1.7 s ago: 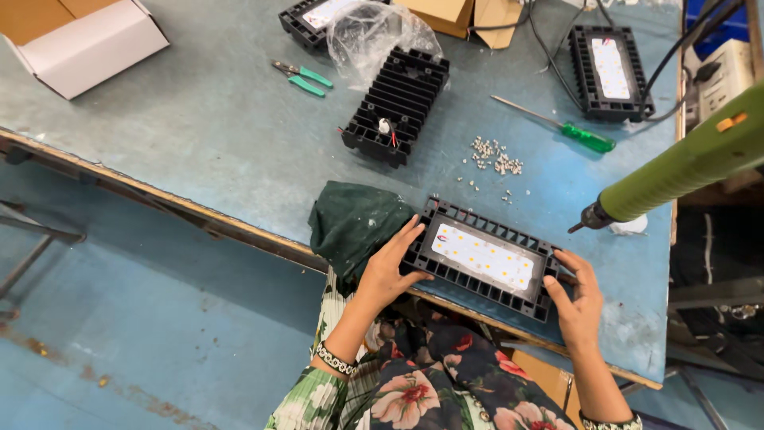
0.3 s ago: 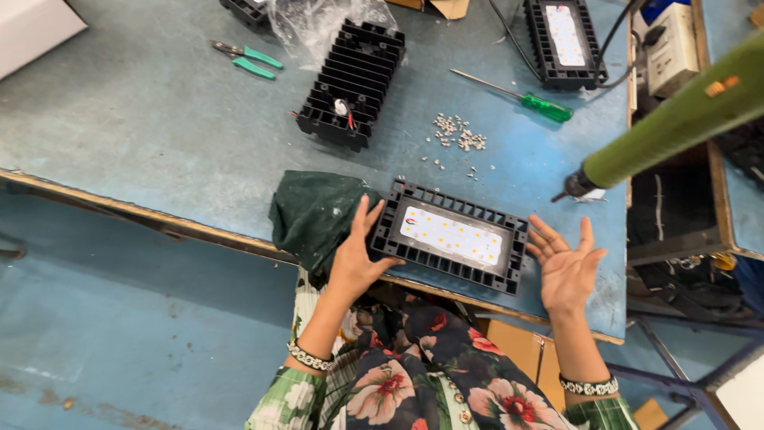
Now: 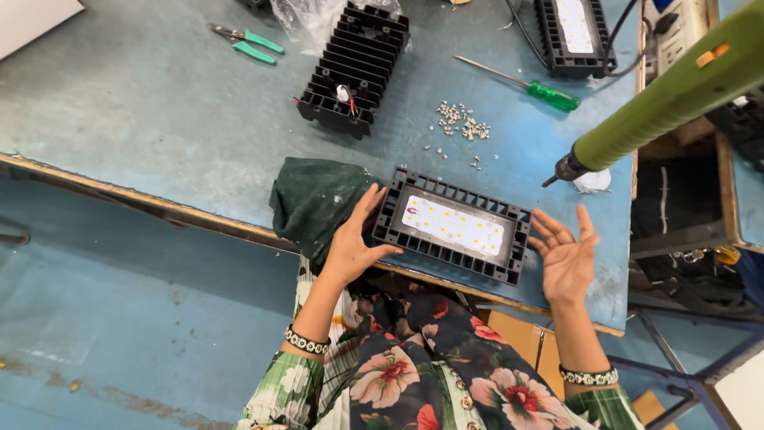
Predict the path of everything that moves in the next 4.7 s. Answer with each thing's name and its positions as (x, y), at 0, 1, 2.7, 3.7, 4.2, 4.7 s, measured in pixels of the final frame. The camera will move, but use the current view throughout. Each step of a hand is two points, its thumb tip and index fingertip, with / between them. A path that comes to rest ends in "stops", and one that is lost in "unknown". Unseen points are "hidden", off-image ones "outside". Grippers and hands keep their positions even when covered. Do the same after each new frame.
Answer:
large black double-panel LED floodlight: (744, 127) (744, 127) outside hidden hidden outside
left hand: (399, 253)/(372, 185) (401, 254)/(387, 197) (423, 267)/(398, 223) (430, 258)/(405, 216) (431, 259)/(403, 216) (426, 257)/(398, 216)
right hand: (594, 239)/(575, 207) (554, 243)/(546, 224) (735, 179)/outside unknown

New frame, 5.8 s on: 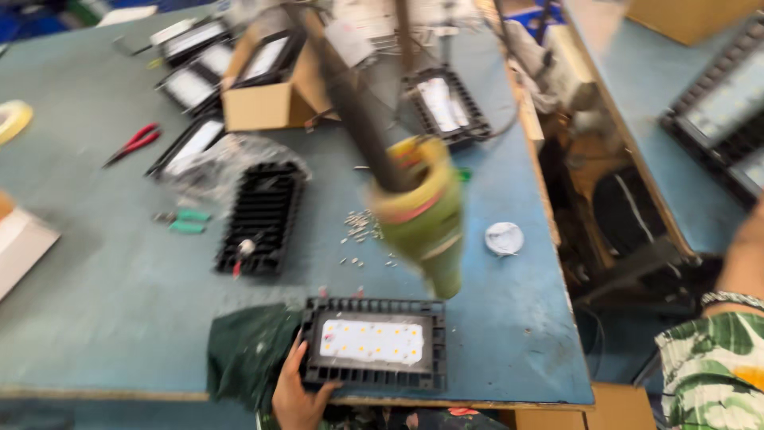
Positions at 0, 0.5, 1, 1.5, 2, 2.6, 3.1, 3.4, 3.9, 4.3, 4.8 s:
left hand: (340, 376)/(300, 344) (331, 382)/(285, 350) (332, 385)/(292, 355) (328, 387)/(290, 361) (332, 382)/(297, 358) (327, 375)/(292, 351) stops

